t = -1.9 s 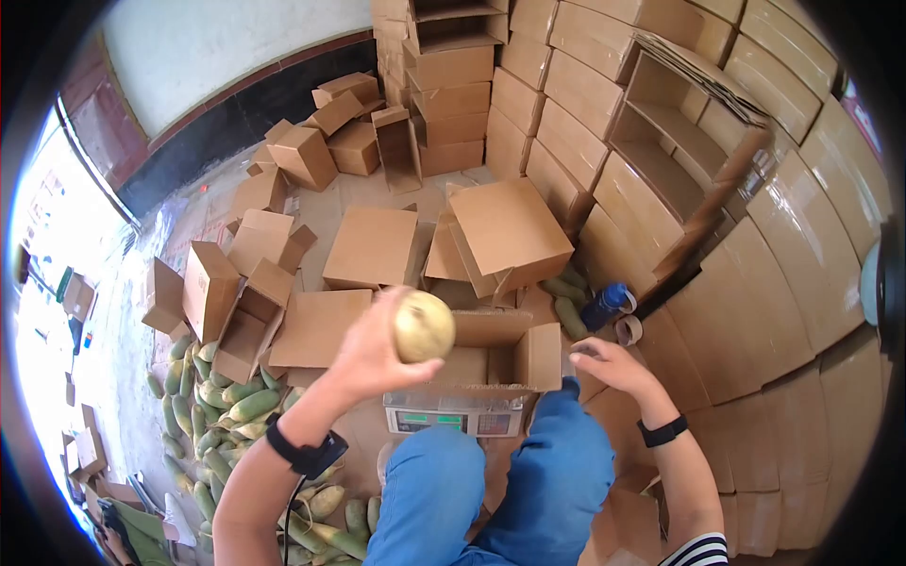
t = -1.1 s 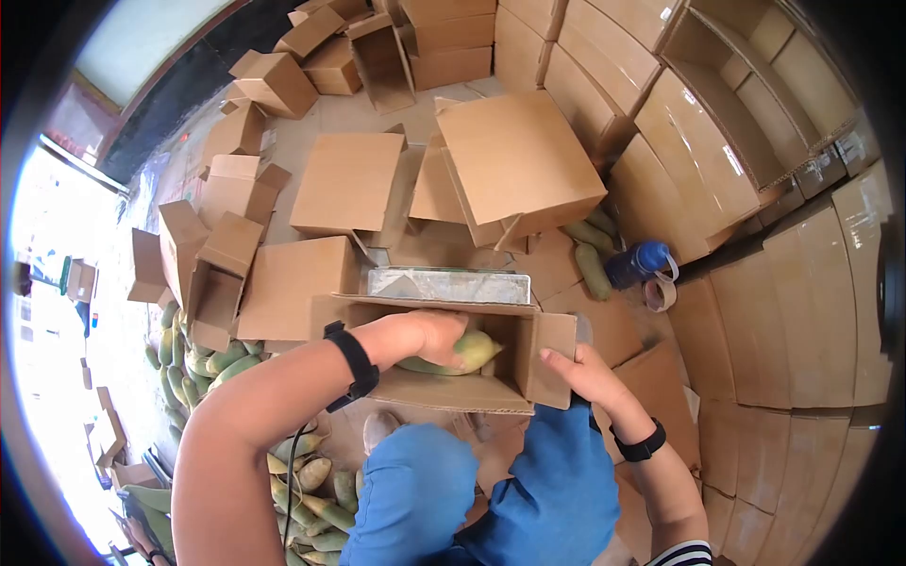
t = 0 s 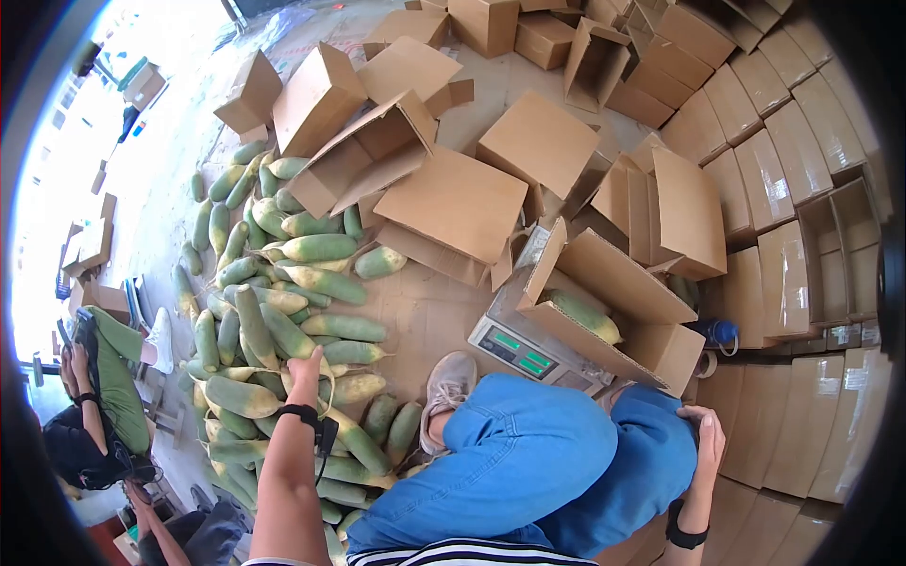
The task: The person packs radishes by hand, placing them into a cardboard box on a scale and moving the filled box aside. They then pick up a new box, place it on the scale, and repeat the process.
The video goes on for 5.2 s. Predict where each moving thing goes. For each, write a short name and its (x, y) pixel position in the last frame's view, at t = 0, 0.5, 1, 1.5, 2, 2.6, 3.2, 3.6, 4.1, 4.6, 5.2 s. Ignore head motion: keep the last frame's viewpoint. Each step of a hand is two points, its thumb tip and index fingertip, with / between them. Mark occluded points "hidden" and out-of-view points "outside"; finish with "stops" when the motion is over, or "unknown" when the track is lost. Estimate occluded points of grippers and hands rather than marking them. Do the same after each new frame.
green radish with pale end: (290, 335) (329, 355) (648, 292) (650, 320) (594, 296) stops
long green radish with pale end: (256, 327) (256, 327) (256, 327) (256, 327) (250, 321) (306, 335) (663, 298) (591, 317) (607, 329) stops
left hand: (320, 349)/(297, 358) (333, 363)/(337, 370) (637, 420)/(604, 340) (392, 382)/(376, 359) (261, 341)/(231, 335) (324, 355)/(294, 326) (597, 357)/(591, 307) (551, 358)/(560, 325) (583, 451)/(586, 394) (532, 463)/(525, 395) (446, 437)/(437, 379)
right hand: (711, 414)/(687, 414) (706, 414)/(683, 413) (719, 434)/(705, 371) (681, 360)/(681, 315) (650, 337)/(644, 314) (647, 373)/(640, 341) (694, 365)/(722, 299) (627, 348)/(625, 319) (693, 427)/(677, 412) (717, 445)/(690, 435) (720, 485)/(707, 470)

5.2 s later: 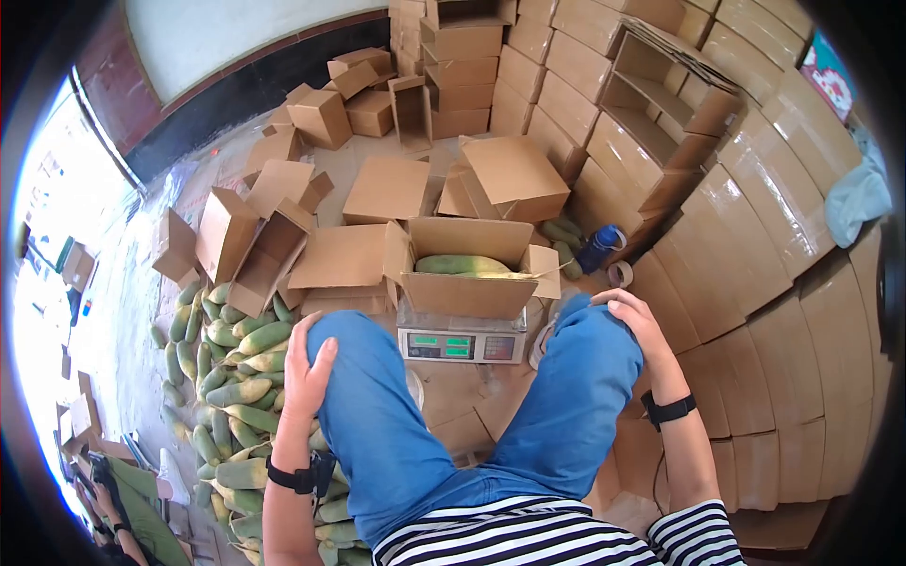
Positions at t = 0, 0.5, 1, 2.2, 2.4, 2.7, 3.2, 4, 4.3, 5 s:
open cardboard box: (467, 266) (467, 266) (467, 266) (466, 270) (469, 269) (471, 270) (628, 401) (621, 469) stops
left hand: (333, 343)/(320, 317) (341, 296)/(325, 275) (383, 266)/(377, 274) (396, 268)/(380, 273) (395, 259)/(380, 267) (403, 256)/(388, 262) (611, 351)/(611, 351) (522, 314)/(519, 290) (301, 258)/(300, 255) (338, 275)/(339, 281)
right hand: (614, 305)/(595, 305) (578, 294)/(564, 298) (583, 339)/(577, 337) (595, 291)/(587, 292) (564, 256)/(558, 263) (548, 266)/(553, 278) (644, 459)/(639, 472) (637, 504)/(638, 511) (627, 390)/(628, 382) (478, 332)/(463, 319)

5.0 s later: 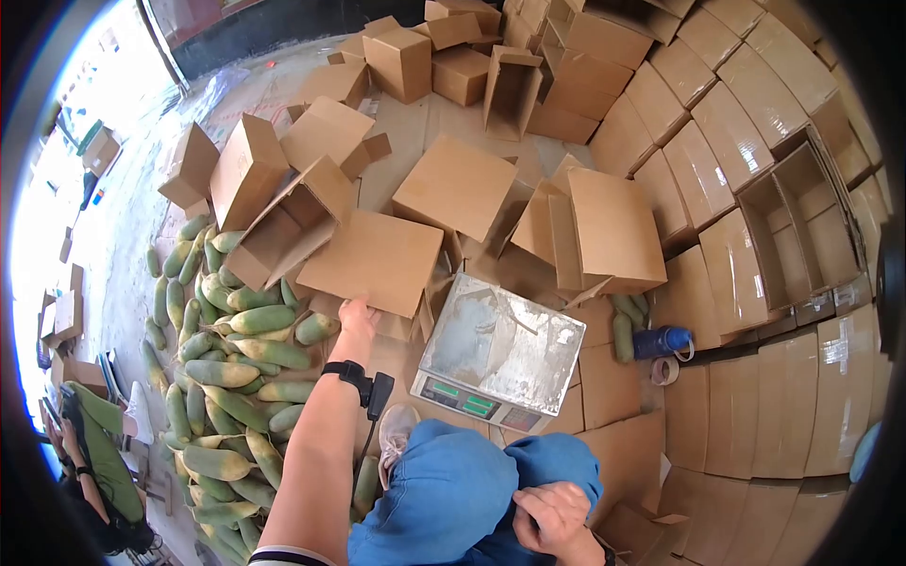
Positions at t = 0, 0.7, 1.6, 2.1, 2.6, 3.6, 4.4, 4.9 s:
open cardboard box: (371, 265) (398, 310) (520, 343) stops
open cardboard box: (287, 226) (287, 226) (287, 226) (287, 226) (318, 230) (376, 237) stops
left hand: (365, 285)/(364, 287) (383, 403)/(383, 396) (453, 371)/(456, 337) (362, 233)/(353, 199) unknown
right hand: (525, 501)/(517, 497) (548, 522)/(547, 518) (587, 524)/(586, 523) (590, 509)/(585, 498) unknown

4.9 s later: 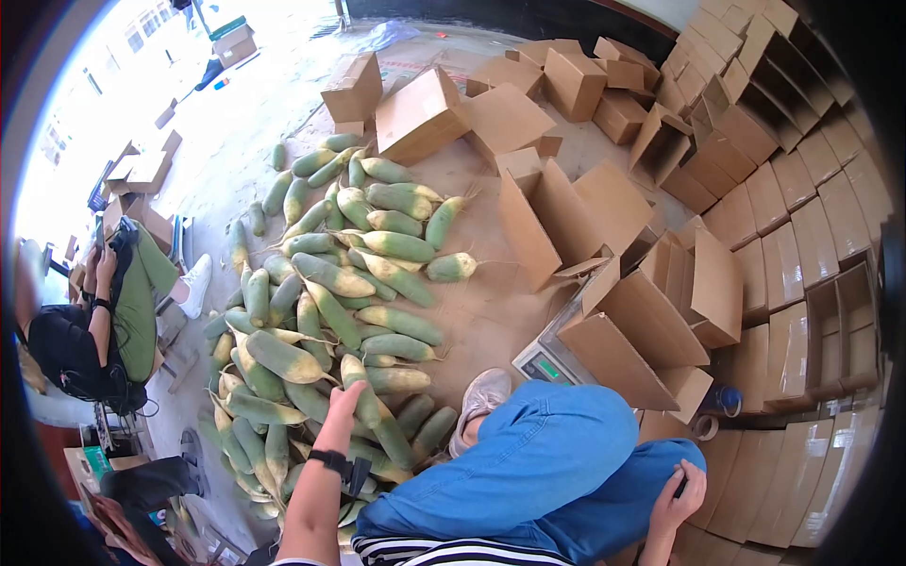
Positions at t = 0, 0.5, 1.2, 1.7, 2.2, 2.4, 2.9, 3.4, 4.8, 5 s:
long green radish with yellow end: (360, 391) (532, 312) (655, 320) (618, 346) hidden hidden hidden (631, 349) stops
thick green radish with pale end: (286, 357) (286, 357) (286, 357) (286, 357) (286, 357) (286, 357) (278, 361) (309, 361) (609, 338) (626, 337)
left hand: (364, 385)/(353, 383) (521, 363)/(494, 292) (606, 346)/(620, 328) (609, 342)/(621, 325) (424, 392)/(424, 382) (401, 399)/(399, 382) (281, 346)/(267, 369) (313, 343)/(309, 351) (614, 352)/(628, 335) (614, 352)/(629, 333)
right hand: (682, 473)/(684, 465) (710, 420)/(709, 403) (643, 344)/(655, 311) (620, 340)/(621, 325) (664, 408)/(663, 379) (642, 434)/(644, 404) (649, 433)/(655, 409) (658, 439)/(665, 419) (633, 357)/(642, 328) (660, 356)/(664, 337)

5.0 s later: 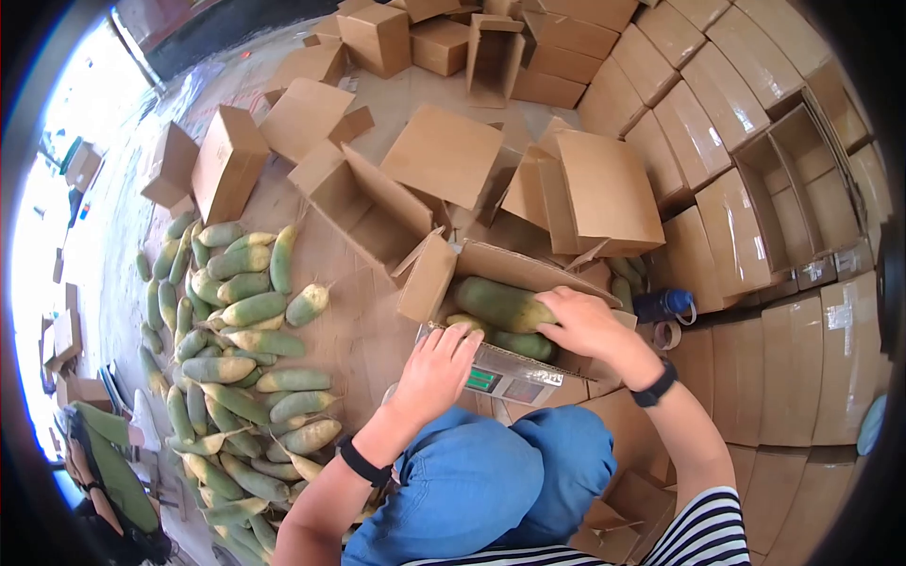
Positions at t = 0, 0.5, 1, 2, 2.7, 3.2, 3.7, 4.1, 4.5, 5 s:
open cardboard box: (512, 318) (517, 308) (517, 308) (517, 308) (517, 315) (524, 317) (524, 317) (524, 317) (529, 310) (526, 317)
slender green radish with long root: (238, 403) (238, 403) (237, 401) (492, 405) (495, 331) stops
left hand: (466, 361)/(474, 333) (318, 428)/(308, 415) (250, 397)/(248, 404) (445, 438)/(464, 367) (456, 376)/(460, 332) (438, 503)/(442, 445) (454, 521)/(443, 458) (399, 378)/(388, 347) (418, 282)/(408, 279) (434, 284)/(421, 289)
right hand: (543, 330)/(542, 301) (541, 466)/(534, 435) (535, 451)/(531, 423) (536, 425)/(510, 378) (544, 343)/(542, 321) (618, 469)/(612, 438) (627, 472)/(616, 447) (659, 427)/(661, 404) (619, 353)/(623, 342) (614, 350)/(602, 356)

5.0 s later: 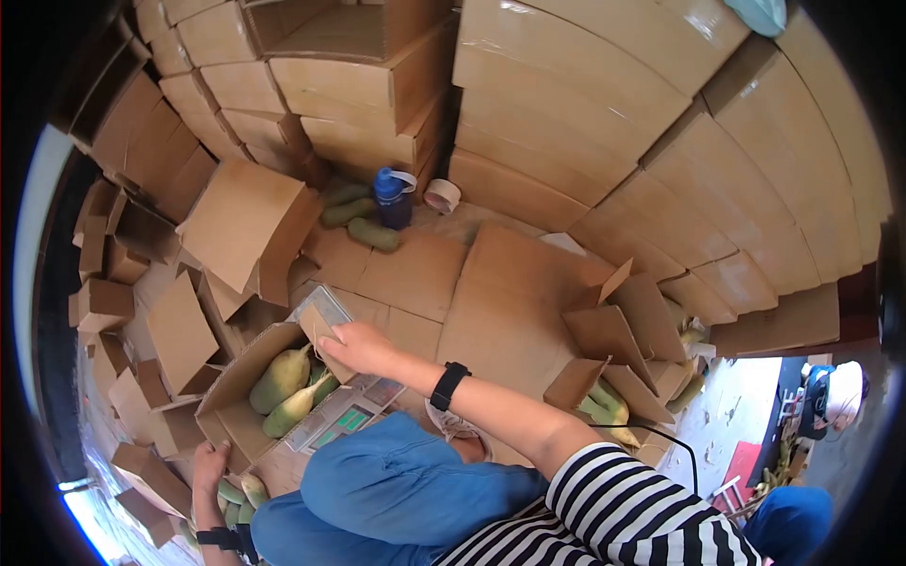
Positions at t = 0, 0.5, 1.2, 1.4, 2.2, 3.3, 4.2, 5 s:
open cardboard box: (276, 389) (430, 333) (569, 336) (569, 336) (569, 336) (569, 336) (569, 336) hidden
left hand: (225, 442)/(228, 449) (334, 398)/(330, 409) (539, 392)/(532, 376) (336, 426)/(332, 404) (250, 525)/(249, 526) (253, 545)/(253, 545) outside outside/(237, 565)
right hand: (323, 343)/(338, 346) (516, 287)/(527, 294) (606, 273)/(614, 260) (652, 326)/(660, 311) (667, 359)/(675, 356) (632, 316)/(638, 318) (646, 289)/(654, 291) (263, 297)/(261, 279)

